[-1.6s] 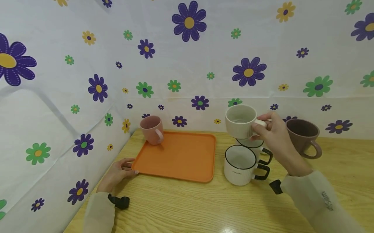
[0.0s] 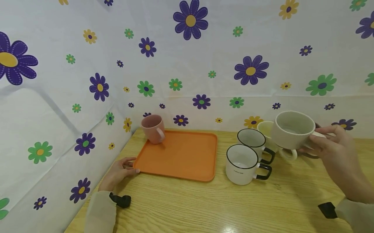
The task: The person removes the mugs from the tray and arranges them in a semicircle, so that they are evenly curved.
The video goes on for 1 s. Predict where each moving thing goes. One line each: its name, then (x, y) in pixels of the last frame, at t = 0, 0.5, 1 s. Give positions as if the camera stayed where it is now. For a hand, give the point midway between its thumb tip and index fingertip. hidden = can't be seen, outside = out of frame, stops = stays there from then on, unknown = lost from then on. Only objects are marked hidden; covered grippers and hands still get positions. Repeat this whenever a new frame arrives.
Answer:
wide off-white mug: (292, 129) (304, 137) (316, 148)
right hand: (310, 133) (321, 140) (333, 152)

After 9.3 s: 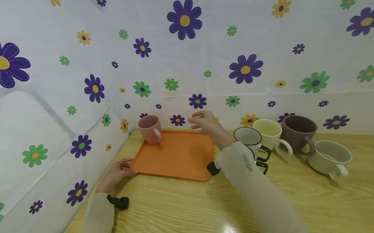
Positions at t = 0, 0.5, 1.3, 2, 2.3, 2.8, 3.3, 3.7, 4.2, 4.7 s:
pink mug: (150, 129) (150, 129) (150, 129) (150, 129) (151, 131) (152, 133) (153, 129) (157, 128) (168, 124) (183, 121)
right hand: (191, 118) (177, 126) (164, 131) (158, 132) (158, 133) (162, 130) (166, 126) (170, 125) (183, 122) (198, 119)

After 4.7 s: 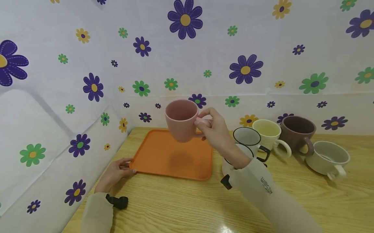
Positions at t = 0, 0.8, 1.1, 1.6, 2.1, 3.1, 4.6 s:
pink mug: (182, 120) (208, 120) (217, 120) (231, 122) (244, 126) (267, 132) hidden
right hand: (198, 119) (225, 120) (233, 120) (248, 123) (261, 128) (286, 136) unknown

